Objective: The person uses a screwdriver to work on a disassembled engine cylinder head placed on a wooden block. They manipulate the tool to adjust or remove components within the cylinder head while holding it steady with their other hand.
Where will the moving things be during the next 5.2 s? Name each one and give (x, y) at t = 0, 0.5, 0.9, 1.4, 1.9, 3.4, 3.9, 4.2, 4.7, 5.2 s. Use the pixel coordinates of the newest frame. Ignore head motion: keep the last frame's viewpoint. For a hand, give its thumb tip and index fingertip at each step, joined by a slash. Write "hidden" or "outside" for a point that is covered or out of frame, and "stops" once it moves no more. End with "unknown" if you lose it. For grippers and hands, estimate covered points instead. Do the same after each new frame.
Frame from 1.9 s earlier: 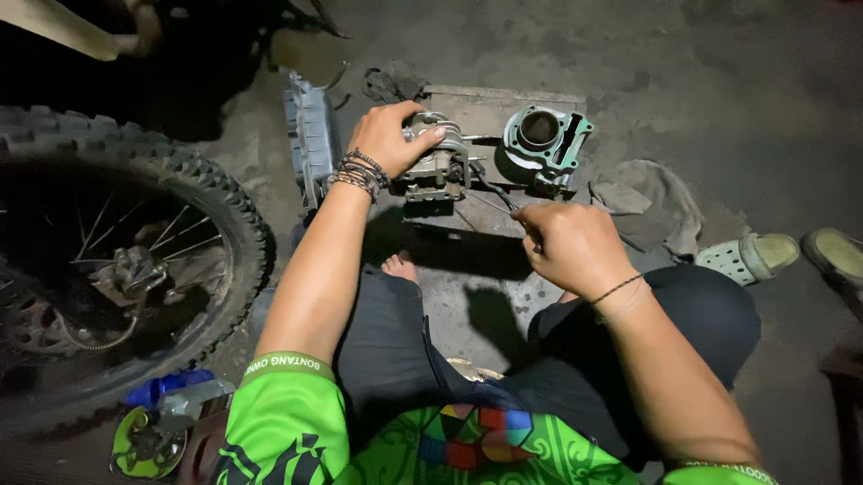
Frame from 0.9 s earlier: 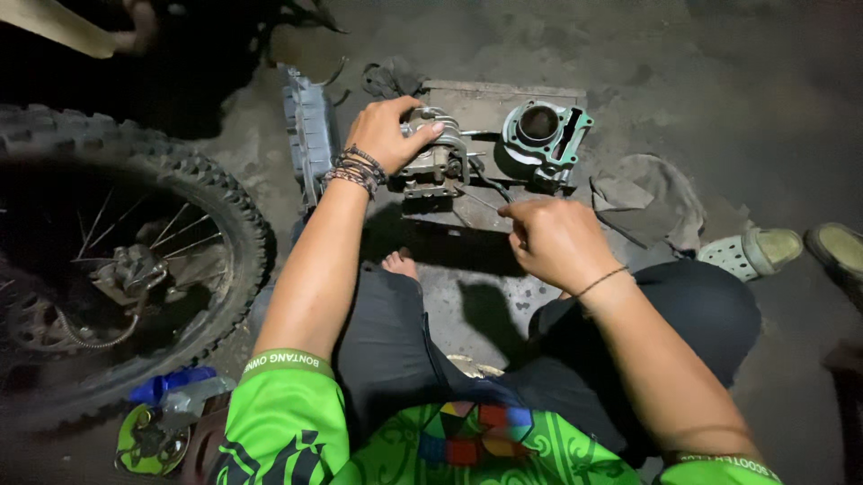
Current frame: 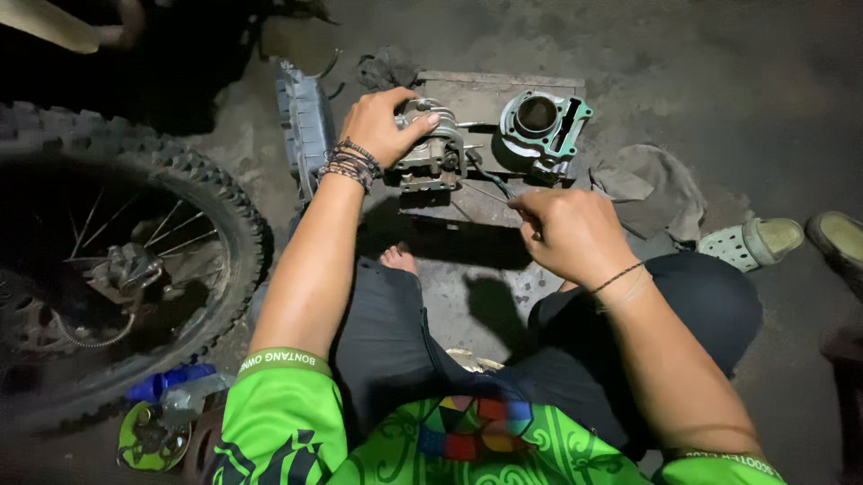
thin metal-shaft screwdriver: (502, 201) (494, 202) (489, 201) (500, 204) (489, 200) (493, 205) (488, 200) (490, 204) (487, 203) (483, 203)
right hand: (537, 222)/(515, 211) (527, 226)/(508, 212) (519, 226)/(499, 210) (530, 227)/(511, 215) (520, 222)/(501, 209) (516, 231)/(522, 232) (510, 229)/(512, 219) (512, 231)/(514, 227) (507, 233)/(511, 226) (499, 235)/(506, 231)

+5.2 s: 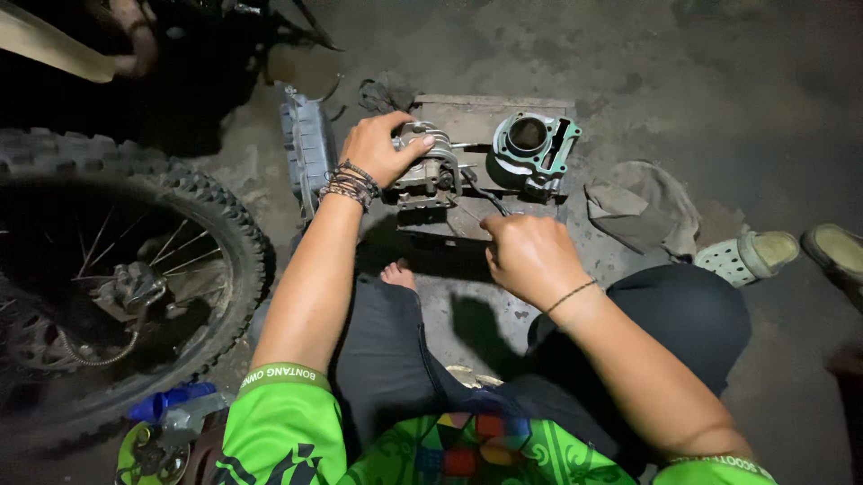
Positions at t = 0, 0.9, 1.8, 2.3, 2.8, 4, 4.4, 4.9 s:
right hand: (492, 250)/(498, 245) (496, 257)/(497, 258) (488, 257)/(489, 259) (492, 260)/(496, 261) (492, 263)/(495, 262) (498, 242)/(497, 237) (494, 250)/(482, 232) (494, 252)/(486, 235)

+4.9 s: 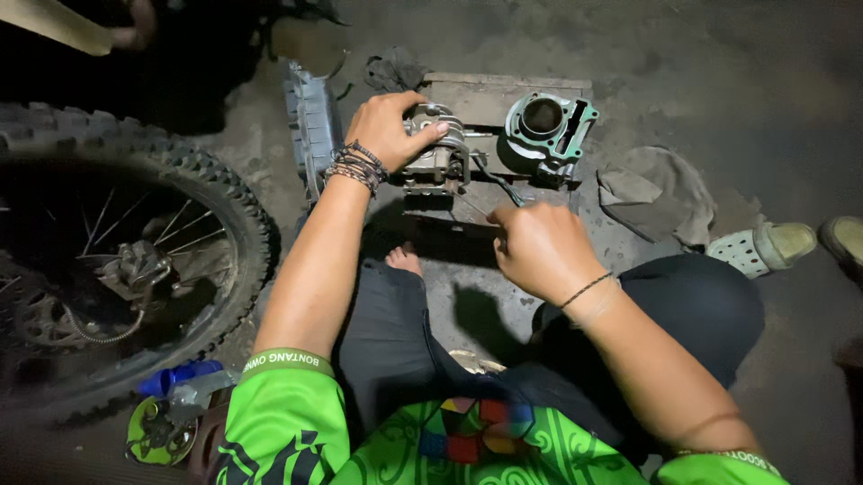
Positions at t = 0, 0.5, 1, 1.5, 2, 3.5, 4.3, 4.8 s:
right hand: (505, 239)/(496, 222) (503, 239)/(504, 227) (512, 239)/(516, 239) (504, 247)/(514, 244) (507, 235)/(513, 231) (511, 234)/(520, 235) (514, 241)/(514, 241) (529, 230)/(514, 215)

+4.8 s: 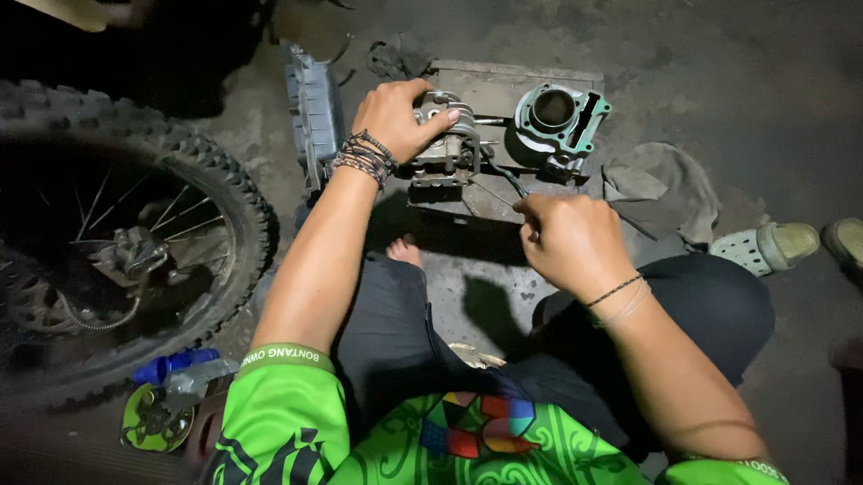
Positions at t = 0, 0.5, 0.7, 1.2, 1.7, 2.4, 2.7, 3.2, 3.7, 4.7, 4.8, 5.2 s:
right hand: (538, 226)/(522, 211) (534, 230)/(521, 214) (537, 230)/(521, 214) (529, 231)/(519, 216) (522, 231)/(514, 213) (518, 231)/(513, 214) (515, 230)/(521, 226) (524, 229)/(521, 224) (533, 232)/(523, 217) (520, 235)/(524, 225) stops

